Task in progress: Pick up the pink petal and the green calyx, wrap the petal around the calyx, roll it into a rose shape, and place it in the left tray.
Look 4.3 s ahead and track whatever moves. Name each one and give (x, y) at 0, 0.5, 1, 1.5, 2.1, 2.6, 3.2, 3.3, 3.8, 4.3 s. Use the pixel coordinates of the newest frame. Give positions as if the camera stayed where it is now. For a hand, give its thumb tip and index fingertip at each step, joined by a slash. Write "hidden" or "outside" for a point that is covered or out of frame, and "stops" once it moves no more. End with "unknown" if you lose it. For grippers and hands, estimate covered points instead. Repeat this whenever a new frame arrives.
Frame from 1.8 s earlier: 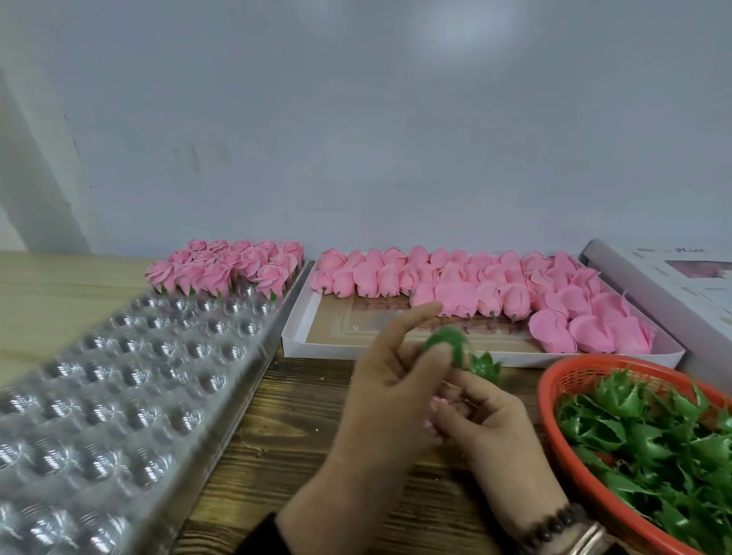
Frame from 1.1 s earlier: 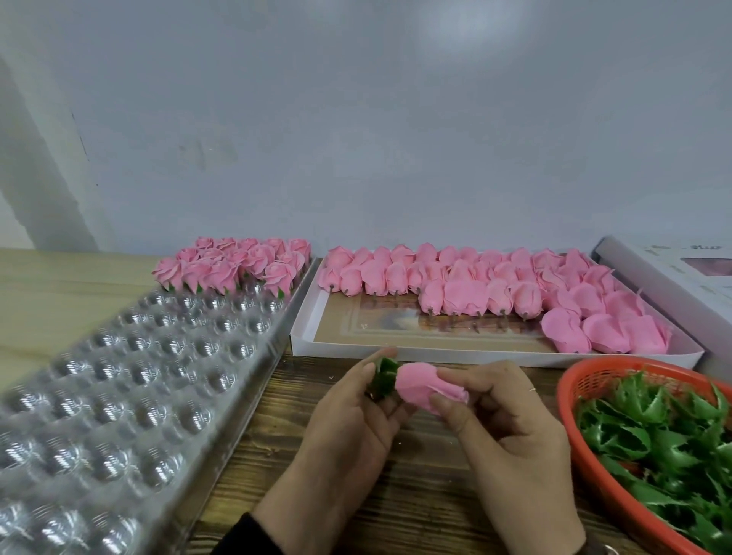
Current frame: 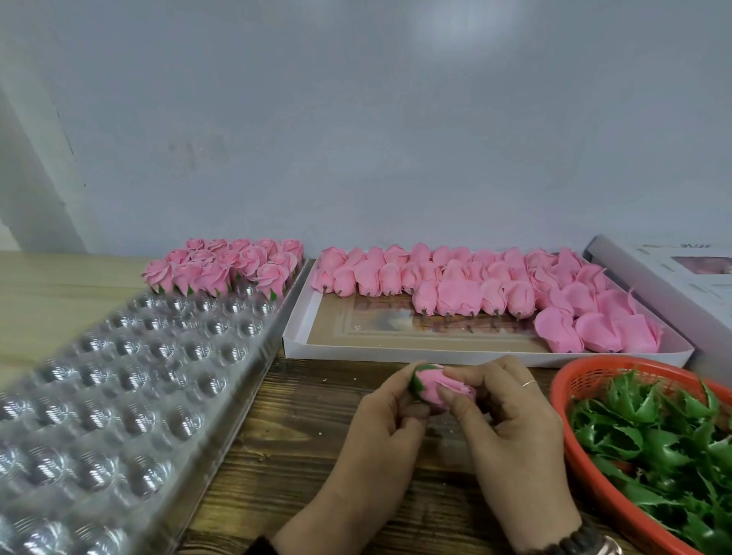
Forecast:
pink foam rose bud: (441, 388) (412, 418) (360, 379) (379, 384) (372, 385) (381, 384) (416, 416) (413, 409) (408, 425) (424, 422)
green plastic calyx: (421, 381) (392, 415) (391, 411) (410, 416) (404, 414) hidden hidden hidden hidden hidden
left hand: (425, 419)/(473, 373) (426, 427)/(410, 422) (425, 375)/(426, 369) (440, 378)/(450, 374) (424, 368)/(439, 367) (425, 392)/(419, 403) (453, 448)/(448, 391) (453, 459)/(432, 340) (432, 450)/(433, 433) (469, 445)/(452, 450)
right hand: (438, 391)/(433, 381) (404, 418)/(396, 413) (413, 397)/(433, 363) (382, 428)/(397, 408) (375, 438)/(392, 404) (413, 406)/(417, 366) (400, 418)/(407, 415) (412, 412)/(418, 403) (394, 431)/(404, 431) (455, 374)/(431, 350)

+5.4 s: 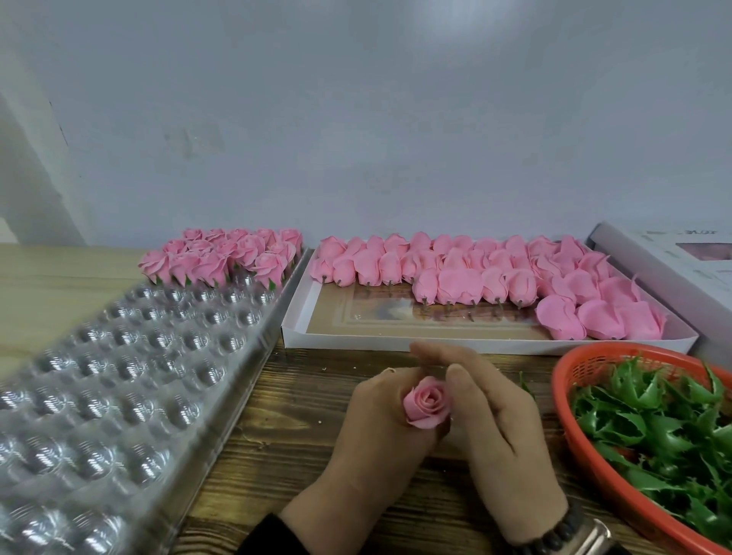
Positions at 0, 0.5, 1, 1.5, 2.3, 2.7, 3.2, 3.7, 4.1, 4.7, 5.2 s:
pink foam rose bud: (427, 403) (445, 401) (430, 400) (447, 401) (451, 407) (447, 416) (443, 412) (439, 408) (456, 411) (397, 382) (418, 395)
left hand: (456, 404)/(468, 401) (465, 405)/(483, 403) (461, 399)/(465, 399) (462, 398)/(487, 401) (479, 413)/(515, 403) (459, 417)/(474, 396) (471, 405)/(502, 415) (481, 421)/(494, 423) (474, 417)/(498, 437) (430, 398)/(440, 399) (437, 430)/(432, 333)
right hand: (447, 370)/(410, 344) (400, 397)/(391, 360) (432, 373)/(406, 340) (415, 385)/(389, 340) (421, 384)/(389, 364) (399, 402)/(364, 382) (422, 373)/(391, 367) (395, 455)/(399, 336) (410, 396)/(382, 378) (407, 396)/(400, 351) (418, 411)/(401, 388)

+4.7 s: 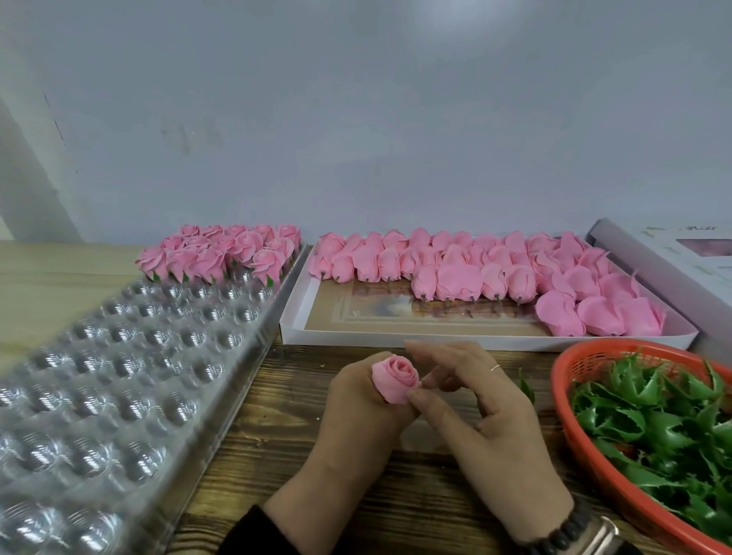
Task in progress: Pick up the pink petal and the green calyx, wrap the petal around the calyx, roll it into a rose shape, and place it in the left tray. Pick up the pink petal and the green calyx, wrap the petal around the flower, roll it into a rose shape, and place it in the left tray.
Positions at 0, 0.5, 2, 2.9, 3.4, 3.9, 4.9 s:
pink foam rose bud: (396, 379) (417, 391) (394, 277) (328, 243) (224, 247) (243, 263) (239, 263)
green plastic calyx: hidden hidden (380, 279) (321, 247) hidden hidden (239, 280)
left hand: (428, 394)/(438, 396) (436, 427)/(431, 329) (402, 284)/(382, 274) (332, 251)/(317, 243) (236, 252)/(218, 235) (239, 275)/(237, 265) (449, 362)/(451, 347)
right hand: (405, 393)/(398, 347) (417, 408)/(399, 385) (405, 403)/(392, 399) (410, 405)/(396, 391) (402, 409)/(393, 407) (409, 413)/(397, 407) (440, 379)/(426, 381)

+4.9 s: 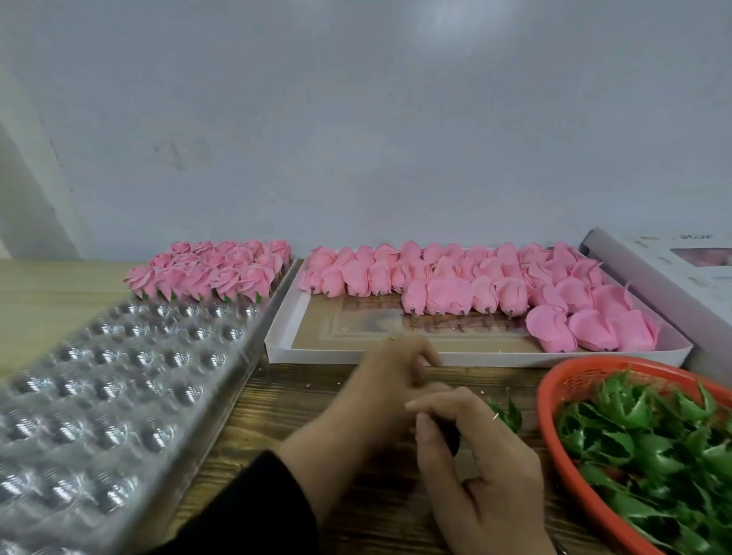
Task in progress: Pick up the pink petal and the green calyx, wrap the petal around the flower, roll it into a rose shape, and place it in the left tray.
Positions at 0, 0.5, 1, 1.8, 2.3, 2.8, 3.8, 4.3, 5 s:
pink foam rose bud: (414, 296) (414, 296) (414, 296) (413, 298) (392, 322) (403, 325) (390, 371) (397, 400) (390, 411)
green plastic calyx: (506, 415) (456, 410) (412, 405) (417, 403) (417, 403) (417, 403) (417, 403) hidden hidden

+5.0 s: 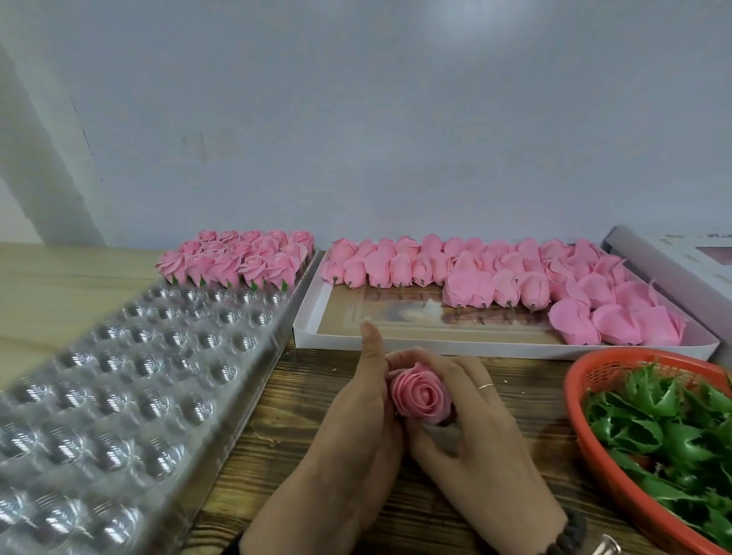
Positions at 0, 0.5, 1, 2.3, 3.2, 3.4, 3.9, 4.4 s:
pink foam rose bud: (421, 394) (455, 380) (432, 393) (387, 382) (376, 378) (381, 368) (428, 400) (392, 374)
left hand: (373, 326)/(443, 353) (413, 392)/(419, 344) (448, 418)/(452, 378) (434, 359)/(423, 376) (434, 359)/(413, 382) (441, 378)/(405, 353) (455, 424)/(432, 299) (461, 382)/(446, 396)
right hand: (401, 421)/(396, 350) (437, 392)/(430, 375) (432, 423)/(404, 365) (376, 440)/(401, 373) (409, 403)/(420, 392) (411, 394)/(428, 383) (417, 417)/(410, 390) (439, 407)/(426, 351)

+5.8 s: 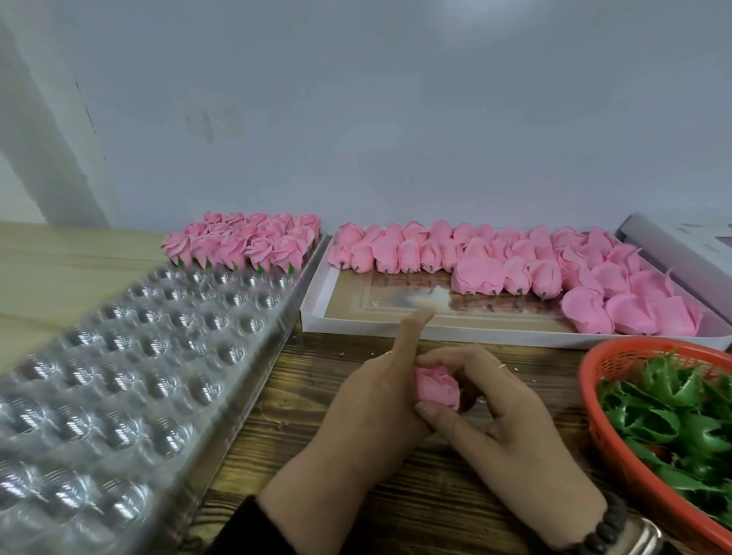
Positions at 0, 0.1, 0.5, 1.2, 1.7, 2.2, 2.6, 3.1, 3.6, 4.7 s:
pink foam rose bud: (436, 389) (438, 392) (455, 366) (481, 345) (462, 356) (455, 372) (457, 372) (434, 394) (370, 354) (408, 363)
green plastic calyx: hidden hidden hidden (447, 372) (405, 356) (419, 362) (429, 370) (419, 374) (406, 379) hidden
left hand: (446, 395)/(440, 292) (448, 402)/(437, 279) (467, 413)/(435, 287) (456, 378)/(453, 347) (430, 377)/(423, 343) (436, 388)/(439, 334) (441, 404)/(457, 345) (450, 395)/(438, 341) (434, 332)/(434, 322) (440, 374)/(431, 386)
right hand: (418, 408)/(407, 360) (420, 409)/(410, 366) (450, 372)/(465, 376) (481, 349)/(495, 357) (458, 361)/(479, 364) (449, 377)/(464, 389) (445, 377)/(460, 390) (416, 400)/(427, 407) (419, 395)/(436, 353) (434, 385)/(435, 335)

